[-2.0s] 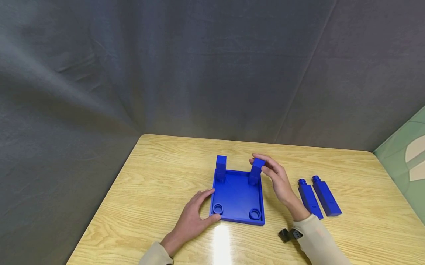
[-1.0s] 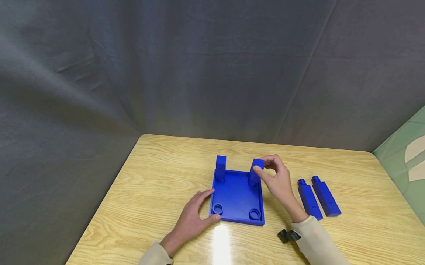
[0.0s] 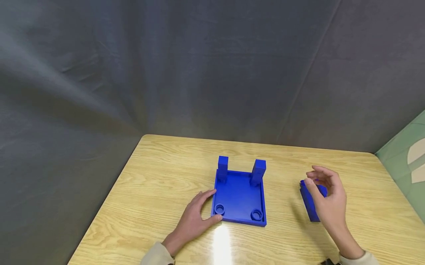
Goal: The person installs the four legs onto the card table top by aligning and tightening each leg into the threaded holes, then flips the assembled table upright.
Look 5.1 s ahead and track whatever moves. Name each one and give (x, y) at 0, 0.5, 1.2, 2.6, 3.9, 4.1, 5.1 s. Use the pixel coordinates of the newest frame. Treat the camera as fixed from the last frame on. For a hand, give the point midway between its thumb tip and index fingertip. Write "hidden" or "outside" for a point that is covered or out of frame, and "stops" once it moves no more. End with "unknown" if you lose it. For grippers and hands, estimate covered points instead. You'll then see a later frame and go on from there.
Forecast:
blue table leg: (309, 202) (309, 202) (311, 201) (314, 202) (242, 191) (232, 190) (217, 197)
right hand: (315, 173) (326, 192) (317, 205) (325, 197) (248, 182) (236, 182) (218, 188)

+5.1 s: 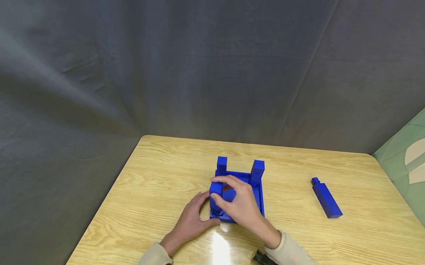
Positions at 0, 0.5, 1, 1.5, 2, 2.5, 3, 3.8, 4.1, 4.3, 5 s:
right hand: (216, 188) (221, 189) (223, 190) (226, 197) (221, 193) (222, 199) (219, 192) stops

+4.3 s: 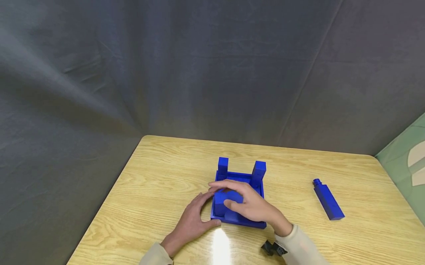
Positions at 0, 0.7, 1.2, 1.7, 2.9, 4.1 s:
right hand: (221, 193) (219, 195) (220, 192) (220, 196) (216, 193) (285, 184)

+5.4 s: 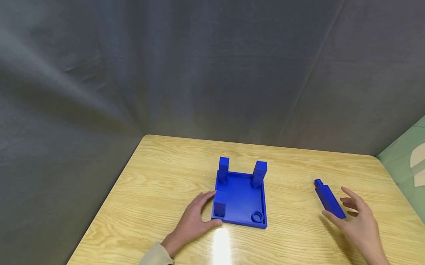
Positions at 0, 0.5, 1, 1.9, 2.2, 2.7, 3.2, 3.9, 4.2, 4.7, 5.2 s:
blue table leg: (329, 200) (330, 201) (328, 197) (331, 207) (318, 204) (292, 199) (272, 203) (264, 209) stops
right hand: (338, 199) (337, 204) (347, 201) (343, 198) (329, 194) (301, 188) (280, 192) (270, 198) (266, 201) (269, 201) (268, 204)

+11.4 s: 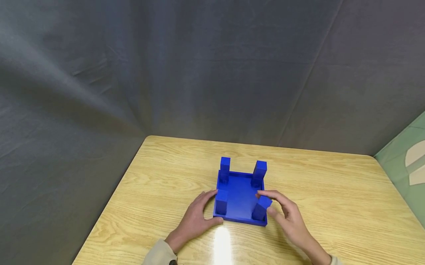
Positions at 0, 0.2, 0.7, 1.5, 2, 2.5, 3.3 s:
right hand: (268, 199) (268, 201) (269, 203) (272, 202) (269, 210) (267, 210) (271, 207)

